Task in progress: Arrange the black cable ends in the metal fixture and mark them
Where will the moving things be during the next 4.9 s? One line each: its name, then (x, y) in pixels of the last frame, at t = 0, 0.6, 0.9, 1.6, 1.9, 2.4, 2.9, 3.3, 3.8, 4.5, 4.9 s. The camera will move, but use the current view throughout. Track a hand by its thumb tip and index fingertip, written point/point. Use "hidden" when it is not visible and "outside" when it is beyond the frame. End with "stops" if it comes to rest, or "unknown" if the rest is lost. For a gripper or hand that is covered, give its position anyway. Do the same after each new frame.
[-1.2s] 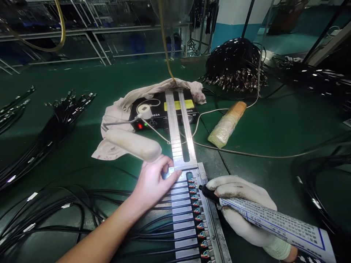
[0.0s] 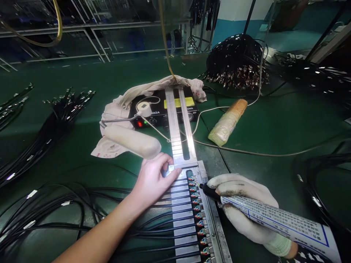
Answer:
white and blue printed tube with black nozzle: (268, 216) (284, 234) (276, 232) (278, 233) (278, 234) (276, 231) (274, 228) (274, 227) (274, 226) (278, 232) (274, 227)
right hand: (222, 206)/(219, 197) (233, 218)/(230, 205) (226, 216)/(221, 205) (232, 217)/(224, 208) (231, 217)/(224, 208) (230, 215)/(222, 205) (226, 214)/(221, 203) (227, 214)/(221, 204) (226, 213)/(222, 203) (232, 217)/(224, 208) (228, 214)/(222, 204)

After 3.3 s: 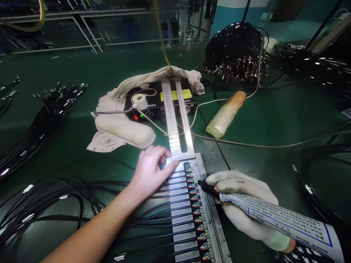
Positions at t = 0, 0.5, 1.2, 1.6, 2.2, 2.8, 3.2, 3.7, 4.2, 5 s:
white and blue printed tube with black nozzle: (267, 213) (267, 212) (270, 217) (267, 213) (267, 211) (271, 217) (280, 235) (273, 226) (275, 229) (272, 223)
right hand: (223, 202)/(217, 193) (222, 201)/(218, 192) (227, 205)/(220, 196) (223, 202)/(217, 193) (223, 200)/(217, 191) (225, 204)/(219, 196) (232, 220)/(226, 211) (226, 211)/(220, 202) (229, 214)/(222, 206) (226, 208)/(220, 201)

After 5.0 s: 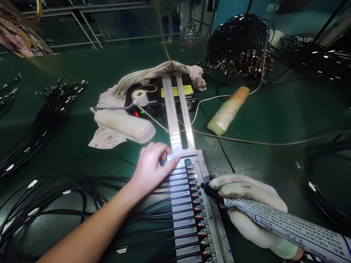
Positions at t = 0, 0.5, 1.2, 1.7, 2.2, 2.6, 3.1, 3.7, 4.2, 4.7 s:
white and blue printed tube with black nozzle: (275, 220) (275, 220) (285, 236) (286, 240) (286, 238) (282, 233) (281, 236) (280, 239) (288, 244) (286, 242)
left hand: (178, 159)/(170, 158) (178, 158)/(170, 158) (178, 158)/(170, 158) (178, 158)/(169, 159) (178, 159)/(170, 158) (178, 159)/(170, 158) (181, 165)/(169, 161) (177, 215)/(180, 196) (191, 240)/(188, 202) (193, 241)/(188, 203)
right hand: (227, 205)/(221, 198) (228, 206)/(222, 196) (232, 215)/(226, 207) (234, 220)/(227, 212) (233, 218)/(227, 209) (231, 216)/(228, 208) unknown

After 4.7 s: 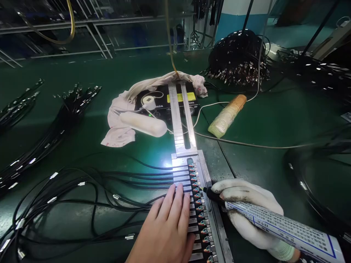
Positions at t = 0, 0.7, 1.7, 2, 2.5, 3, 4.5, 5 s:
white and blue printed tube with black nozzle: (271, 222) (274, 223) (277, 233) (280, 236) (278, 234) (274, 229) (289, 243) (284, 245)
right hand: (228, 212)/(225, 202) (230, 210)/(226, 199) (232, 217)/(227, 209) (232, 219)/(227, 209) (231, 217)/(226, 208) (230, 216)/(226, 204) (238, 225)/(235, 211) (233, 225)/(228, 214)

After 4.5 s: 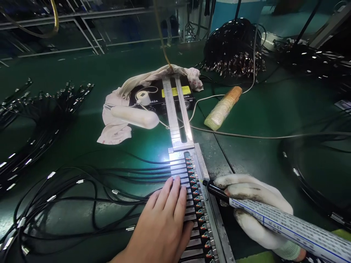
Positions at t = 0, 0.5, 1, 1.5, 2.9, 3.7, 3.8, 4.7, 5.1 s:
white and blue printed tube with black nozzle: (279, 223) (274, 225) (276, 227) (275, 224) (279, 235) (279, 234) (279, 233) (281, 235) (285, 247)
left hand: (192, 216)/(188, 188) (191, 217)/(187, 189) (191, 217)/(187, 190) (192, 218)/(187, 190) (191, 217)/(187, 189) (192, 216)/(188, 188) (192, 216)/(188, 189) (196, 252)/(192, 214) (196, 246)/(193, 212)
right hand: (232, 210)/(228, 197) (228, 211)/(222, 201) (230, 214)/(225, 205) (229, 211)/(224, 202) (232, 222)/(228, 212) (234, 216)/(227, 210) (235, 218)/(228, 210) (236, 226)/(231, 212) (238, 236)/(231, 221)

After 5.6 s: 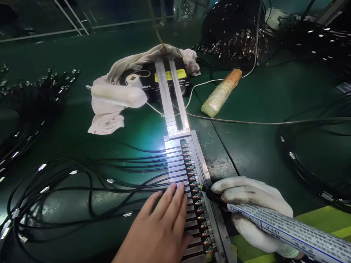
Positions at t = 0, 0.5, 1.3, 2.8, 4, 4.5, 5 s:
white and blue printed tube with black nozzle: (279, 225) (280, 226) (278, 224) (295, 249) (289, 244) (290, 244) (285, 239)
left hand: (197, 228)/(189, 199) (197, 227)/(190, 198) (198, 229)/(190, 198) (205, 260)/(196, 214) (207, 246)/(196, 210) (208, 249)/(197, 211) (209, 250)/(197, 211)
right hand: (232, 217)/(225, 202) (233, 217)/(226, 204) (230, 214)/(225, 200) (240, 234)/(232, 218) (239, 226)/(230, 216) (240, 224)/(229, 214) (237, 223)/(228, 212)

